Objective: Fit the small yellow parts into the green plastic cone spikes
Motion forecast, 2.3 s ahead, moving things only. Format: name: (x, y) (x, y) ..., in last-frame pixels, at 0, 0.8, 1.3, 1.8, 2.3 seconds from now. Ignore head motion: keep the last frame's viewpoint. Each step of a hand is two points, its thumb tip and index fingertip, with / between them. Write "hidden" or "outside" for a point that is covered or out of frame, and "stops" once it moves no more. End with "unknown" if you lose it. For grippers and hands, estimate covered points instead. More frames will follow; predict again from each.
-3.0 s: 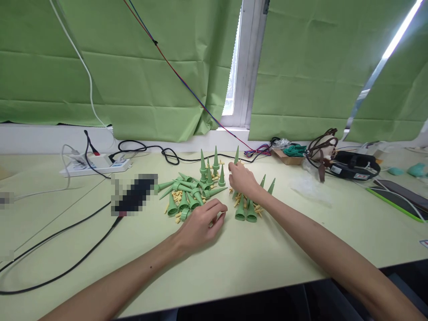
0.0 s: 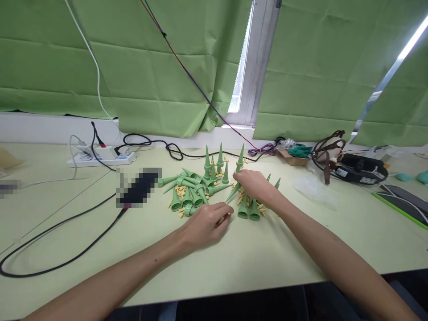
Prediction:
green plastic cone spike: (234, 192) (212, 196) (215, 198) (216, 198) (217, 201)
left hand: (228, 216)/(232, 219) (219, 190)/(217, 195) (221, 193)/(217, 197) (221, 194)/(218, 199) (223, 196)/(220, 200)
right hand: (248, 183)/(240, 184) (232, 191)/(228, 188) (240, 184)/(233, 180) (244, 183)/(242, 180) (236, 175)/(244, 178)

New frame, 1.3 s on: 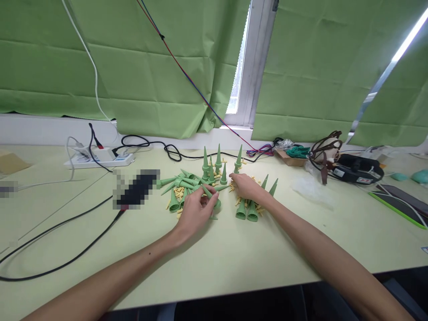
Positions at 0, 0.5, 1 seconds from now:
right hand: (239, 185)/(231, 181) (243, 184)/(241, 181) (235, 175)/(243, 179)

